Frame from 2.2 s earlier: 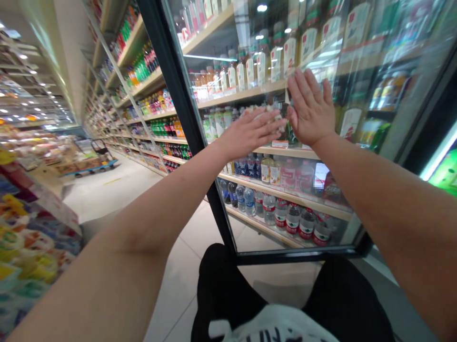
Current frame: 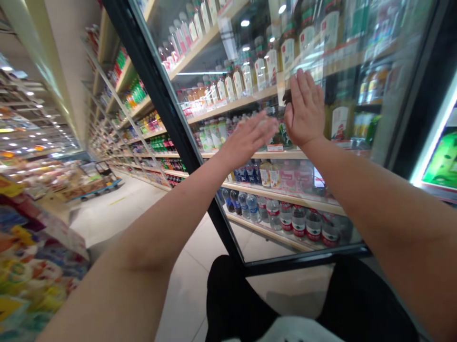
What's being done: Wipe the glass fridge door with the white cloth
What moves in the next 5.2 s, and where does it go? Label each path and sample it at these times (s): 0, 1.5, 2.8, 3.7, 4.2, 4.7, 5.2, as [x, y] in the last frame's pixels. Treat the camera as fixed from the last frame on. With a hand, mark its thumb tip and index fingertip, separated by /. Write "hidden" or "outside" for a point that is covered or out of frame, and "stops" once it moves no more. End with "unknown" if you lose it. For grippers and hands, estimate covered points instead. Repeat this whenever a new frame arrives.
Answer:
white cloth: [261, 123] [240, 102] [231, 114] [250, 126] [239, 104] [249, 106] [245, 103]
left hand: [255, 133]/[273, 124] [237, 123]/[252, 110] [230, 131]/[244, 116] [249, 145]/[262, 125] [246, 125]/[247, 95] [248, 130]/[253, 102] [253, 129]/[254, 98]
right hand: [289, 106]/[288, 78] [289, 107]/[291, 79] [289, 109]/[289, 79] [289, 107]/[290, 79] [290, 108]/[290, 79] [290, 107]/[288, 79] [286, 66]/[289, 28]

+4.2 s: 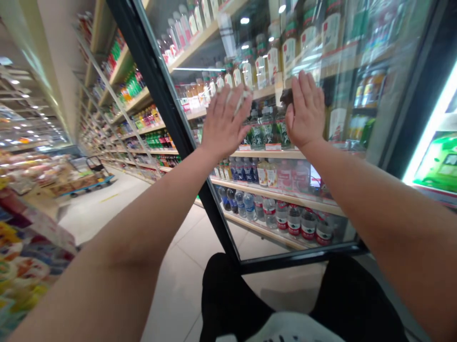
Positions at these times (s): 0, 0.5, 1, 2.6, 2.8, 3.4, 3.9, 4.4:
white cloth: [240, 101] [249, 104] [246, 100] [264, 62] [287, 59] [268, 66] outside [256, 34]
left hand: [247, 122]/[248, 93] [248, 127]/[254, 99] [253, 127]/[255, 96] [269, 88]/[279, 54] [279, 80]/[288, 34] [245, 81]/[231, 39] [252, 87]/[239, 33] [250, 82]/[239, 29]
right hand: [290, 107]/[291, 78] [291, 106]/[289, 78] [288, 64]/[292, 27] [284, 56]/[287, 15] [292, 62]/[286, 17] [274, 86]/[260, 65] [269, 27]/[258, 0] [261, 57]/[248, 40]

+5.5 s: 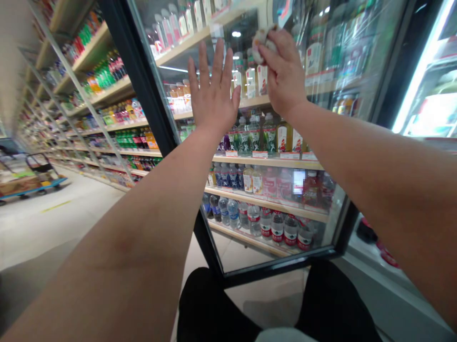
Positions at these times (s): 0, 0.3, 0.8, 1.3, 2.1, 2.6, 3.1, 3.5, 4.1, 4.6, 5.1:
white cloth: [264, 46] [268, 52] [283, 41] [302, 39] [325, 54] [341, 54] [319, 59] [300, 63] [260, 58] [250, 53] [248, 65]
left hand: [249, 87]/[241, 46] [251, 89]/[242, 44] [251, 88]/[241, 42] [257, 95]/[242, 38] [248, 89]/[242, 44] [254, 90]/[242, 39] [259, 100]/[241, 39] [249, 87]/[246, 39] [254, 95]/[242, 39] [251, 109]/[247, 39] [253, 100]/[243, 39]
right hand: [269, 70]/[253, 52] [275, 71]/[259, 51] [286, 69]/[273, 47] [302, 66]/[292, 39] [322, 76]/[319, 51] [334, 76]/[335, 48] unknown

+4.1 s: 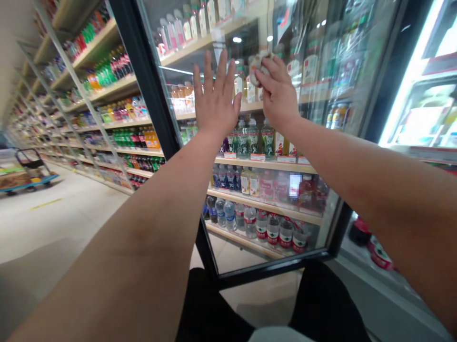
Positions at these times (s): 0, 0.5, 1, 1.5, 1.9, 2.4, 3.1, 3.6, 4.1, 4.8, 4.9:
white cloth: [260, 67] [251, 63] [249, 74] [248, 75] [248, 85] [265, 64] [247, 79] [278, 53] [299, 59] [305, 64] [306, 65]
left hand: [254, 102]/[245, 51] [250, 114]/[249, 51] [253, 106]/[245, 51] [250, 102]/[250, 53] [249, 98]/[249, 54] [252, 99]/[248, 52] [248, 95]/[242, 56] [248, 95]/[241, 56] [257, 103]/[241, 56] [252, 96]/[243, 54] [251, 97]/[244, 54]
right hand: [264, 87]/[249, 75] [250, 78]/[239, 66] [250, 89]/[236, 80] [253, 95]/[240, 81] [251, 108]/[239, 97] [267, 79]/[255, 66] [250, 96]/[235, 86] [275, 76]/[265, 56] [297, 76]/[290, 59] unknown

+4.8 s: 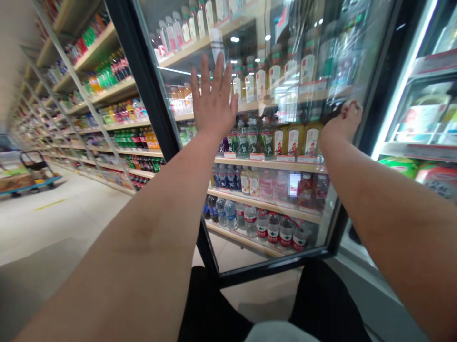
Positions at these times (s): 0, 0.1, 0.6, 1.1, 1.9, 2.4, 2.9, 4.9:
white cloth: [300, 65] [301, 66] [305, 69] [291, 96] [245, 90] [245, 85] [290, 56] [305, 67]
left hand: [247, 97]/[238, 57] [246, 98]/[239, 57] [250, 111]/[239, 53] [249, 109]/[241, 54] [243, 102]/[241, 59] [244, 96]/[234, 62] [242, 95]/[235, 62] [238, 98]/[235, 62]

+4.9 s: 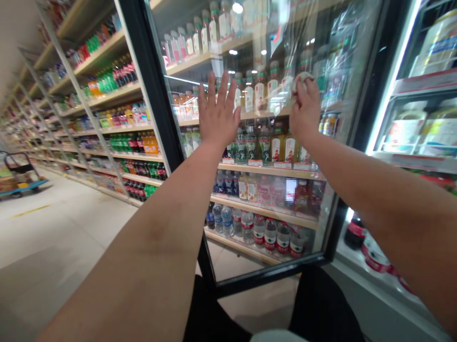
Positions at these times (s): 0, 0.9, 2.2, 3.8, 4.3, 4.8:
white cloth: [301, 84] [252, 84] [244, 87] hidden [312, 157] [271, 85]
left hand: [242, 109]/[239, 78] [242, 109]/[237, 79] [239, 112]/[236, 83] [247, 117]/[235, 84] [241, 110]/[234, 85] [246, 124]/[236, 86]
right hand: [298, 102]/[298, 79] [255, 107]/[242, 87] [249, 108]/[233, 93] unknown

